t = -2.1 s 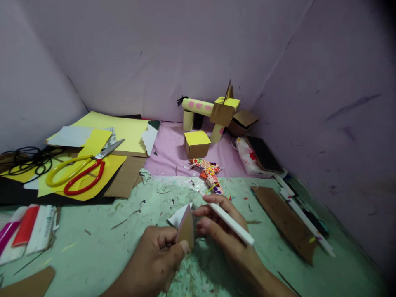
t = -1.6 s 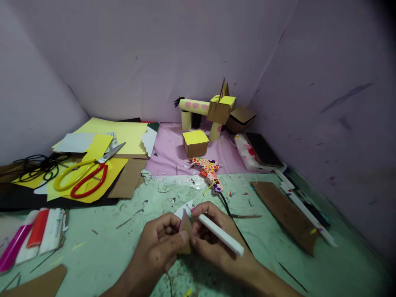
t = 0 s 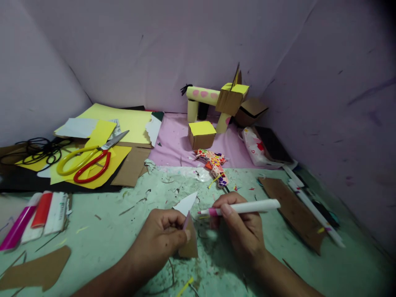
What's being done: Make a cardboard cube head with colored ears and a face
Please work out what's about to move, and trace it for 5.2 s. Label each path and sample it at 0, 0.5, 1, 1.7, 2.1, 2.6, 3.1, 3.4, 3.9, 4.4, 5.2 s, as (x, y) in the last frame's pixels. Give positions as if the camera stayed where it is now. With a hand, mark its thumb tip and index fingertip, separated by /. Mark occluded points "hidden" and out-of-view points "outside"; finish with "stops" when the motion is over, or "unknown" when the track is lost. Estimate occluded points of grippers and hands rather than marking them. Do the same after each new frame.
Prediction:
white marker with pink tip: (240, 209) (233, 213) (234, 214) (232, 217) (233, 219) (231, 220) (231, 223) (231, 231) (234, 227) (233, 221) (237, 220)
cardboard triangle ear with pink edges: (189, 237) (189, 238) (189, 239) (188, 240) (189, 239) (189, 241) (188, 240) (187, 239) (188, 240) (187, 239) (188, 247)
left hand: (190, 235)/(186, 239) (191, 234)/(188, 240) (194, 235)/(190, 242) (194, 236)/(188, 241) (194, 236)/(189, 241) (195, 236)/(189, 239) (195, 238)/(189, 239) (195, 235)/(187, 239) (195, 235)/(187, 239) (194, 237)/(187, 240) (195, 244)/(186, 249)
right hand: (221, 206)/(214, 214) (215, 210)/(210, 222) (215, 211)/(210, 223) (213, 216)/(208, 222) (213, 218)/(209, 225) (212, 220)/(208, 229) (211, 225)/(209, 236) (210, 235)/(211, 248) (213, 232)/(212, 244) (218, 223)/(213, 227) (227, 216)/(219, 215)

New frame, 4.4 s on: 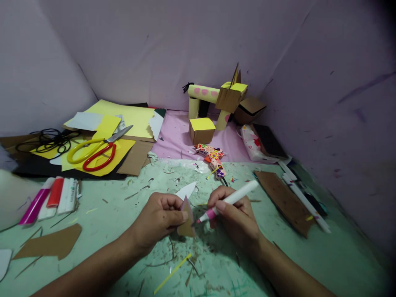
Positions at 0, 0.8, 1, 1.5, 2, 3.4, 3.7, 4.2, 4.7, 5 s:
white marker with pink tip: (228, 202) (232, 202) (229, 203) (226, 205) (227, 206) (228, 217) (228, 216) (228, 219) (228, 221) (230, 218)
right hand: (214, 204)/(210, 209) (222, 199)/(215, 200) (218, 203)/(214, 201) (215, 206)/(209, 205) (215, 206)/(209, 205) (216, 223)/(211, 222) (214, 221)/(208, 220) (215, 225)/(209, 227) (215, 228)/(210, 230) (217, 223)/(210, 224)

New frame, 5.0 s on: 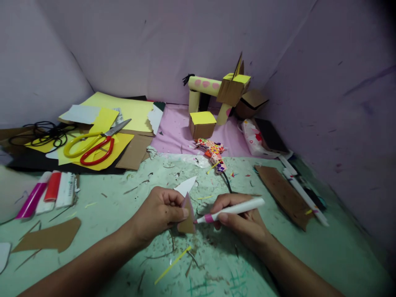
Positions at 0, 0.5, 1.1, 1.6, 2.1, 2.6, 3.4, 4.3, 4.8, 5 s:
white marker with pink tip: (230, 211) (229, 215) (228, 220) (231, 204) (230, 210) (231, 207) (230, 209) (222, 200) (230, 190) (230, 190)
cardboard triangle ear with pink edges: (187, 215) (187, 215) (188, 216) (188, 217) (187, 217) (187, 218) (187, 219) (188, 223) (200, 207) (198, 205)
left hand: (192, 214)/(186, 217) (190, 215)/(185, 217) (190, 215)/(185, 217) (192, 216)/(187, 219) (191, 216)/(187, 219) (193, 216)/(189, 219) (193, 217)/(187, 222) (187, 221)/(185, 224) (195, 222)/(193, 221) (195, 222)/(194, 222)
right hand: (217, 217)/(210, 217) (216, 222)/(209, 225) (215, 229)/(209, 234) (215, 206)/(211, 205) (215, 214)/(210, 215) (214, 211)/(209, 210) (214, 213)/(210, 215) (201, 212)/(202, 187) (210, 194)/(215, 179) (209, 193)/(216, 178)

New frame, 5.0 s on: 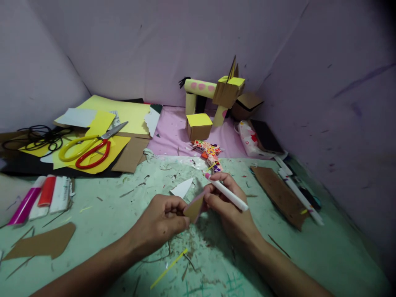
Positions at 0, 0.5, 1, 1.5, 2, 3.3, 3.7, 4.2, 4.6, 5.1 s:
white marker with pink tip: (226, 191) (244, 197) (221, 220) (222, 220) (218, 220) (234, 203) (249, 197) (242, 195) (240, 195) (245, 193)
cardboard triangle ear with pink edges: (194, 207) (190, 202) (192, 199) (191, 197) (191, 198) (189, 202) (193, 205) (189, 195) stops
left hand: (191, 224)/(190, 224) (190, 213)/(184, 219) (191, 213)/(184, 219) (191, 212)/(183, 218) (191, 212)/(183, 218) (188, 213)/(182, 219) (194, 218)/(187, 226) (171, 197)/(178, 183) (174, 198)/(183, 187) (174, 184)/(176, 186)
right hand: (204, 195)/(212, 179) (230, 191)/(220, 179) (203, 217)/(192, 215) (204, 217)/(193, 213) (201, 216)/(190, 215) (214, 196)/(208, 195) (230, 187)/(225, 182) (225, 186)/(219, 181) (224, 186)/(218, 182) (228, 183)/(221, 175)

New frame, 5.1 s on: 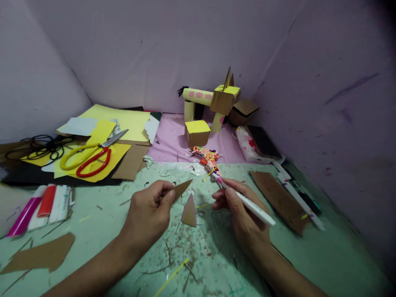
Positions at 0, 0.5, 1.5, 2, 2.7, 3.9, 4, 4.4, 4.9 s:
white marker with pink tip: (244, 199) (230, 202) (229, 228) (229, 227) (225, 232) (228, 227) (235, 220) (228, 226) (229, 225)
cardboard triangle ear with white back: (179, 191) (198, 218) (194, 207) (195, 208) (195, 207) (193, 206) stops
left hand: (174, 191)/(176, 193) (205, 227)/(197, 233) (195, 221)/(197, 229) (194, 225)/(198, 231) (194, 223)/(198, 229) (198, 218)/(195, 231) stops
right hand: (227, 189)/(220, 181) (209, 197)/(214, 191) (204, 222)/(201, 222) (206, 222)/(200, 220) (204, 226)/(198, 222) (206, 221)/(198, 216) (212, 212)/(205, 210) (206, 220)/(198, 215) (208, 215)/(200, 212)

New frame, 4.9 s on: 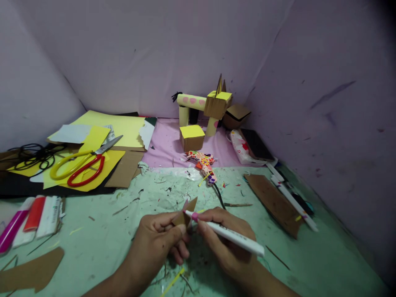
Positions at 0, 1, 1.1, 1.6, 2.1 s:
white marker with pink tip: (224, 232) (219, 235) (217, 235) (216, 232) (228, 218)
left hand: (191, 227)/(189, 240) (192, 224)/(189, 230) (192, 224)/(189, 230) (188, 221)/(189, 216) (188, 221)/(189, 215)
right hand: (203, 222)/(195, 219) (204, 231)/(192, 221) (202, 232)/(191, 222) (204, 227)/(193, 217) (211, 210)/(204, 203)

